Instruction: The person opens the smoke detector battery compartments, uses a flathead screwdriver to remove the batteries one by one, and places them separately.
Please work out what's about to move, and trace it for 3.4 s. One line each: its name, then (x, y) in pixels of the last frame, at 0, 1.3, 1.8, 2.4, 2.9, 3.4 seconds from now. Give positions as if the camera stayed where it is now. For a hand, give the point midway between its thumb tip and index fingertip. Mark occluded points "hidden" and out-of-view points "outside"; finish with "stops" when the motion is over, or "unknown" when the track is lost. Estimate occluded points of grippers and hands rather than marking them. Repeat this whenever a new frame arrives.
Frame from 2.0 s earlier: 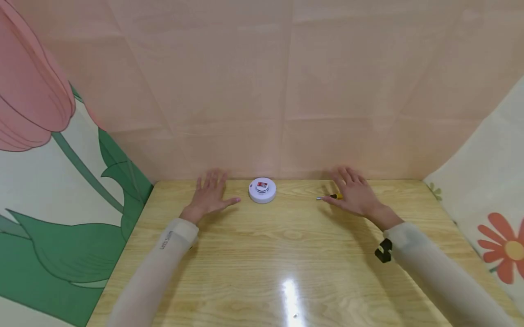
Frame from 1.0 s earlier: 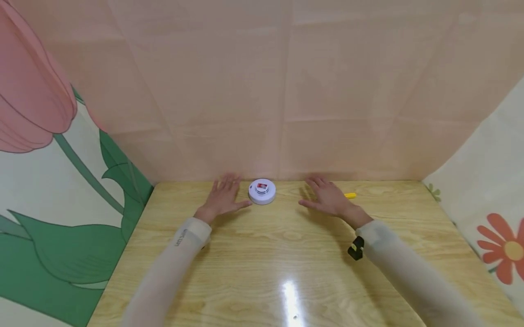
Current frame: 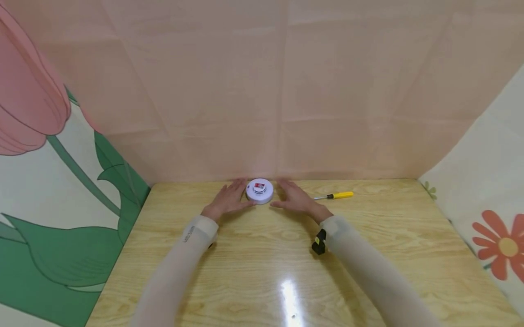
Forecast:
round white smoke detector: (260, 191) (261, 191) (262, 192) (268, 194) (273, 196) hidden

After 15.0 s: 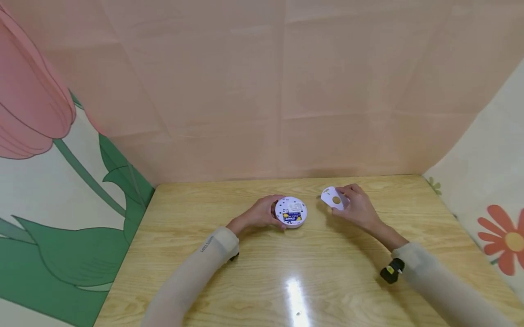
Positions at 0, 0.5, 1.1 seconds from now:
white oval mounting plate: (333, 199) (355, 196) hidden
right hand: (345, 200) (366, 198) unknown

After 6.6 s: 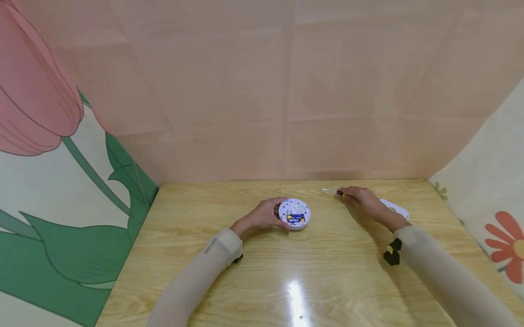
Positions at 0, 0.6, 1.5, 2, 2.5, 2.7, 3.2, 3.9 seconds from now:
yellow-handled flathead screwdriver: (341, 193) (345, 190) (341, 189) (336, 195) (331, 199) (327, 201) (323, 206) hidden
right hand: (352, 194) (353, 190) (350, 192) (346, 197) (341, 202) (338, 204) (335, 207) unknown

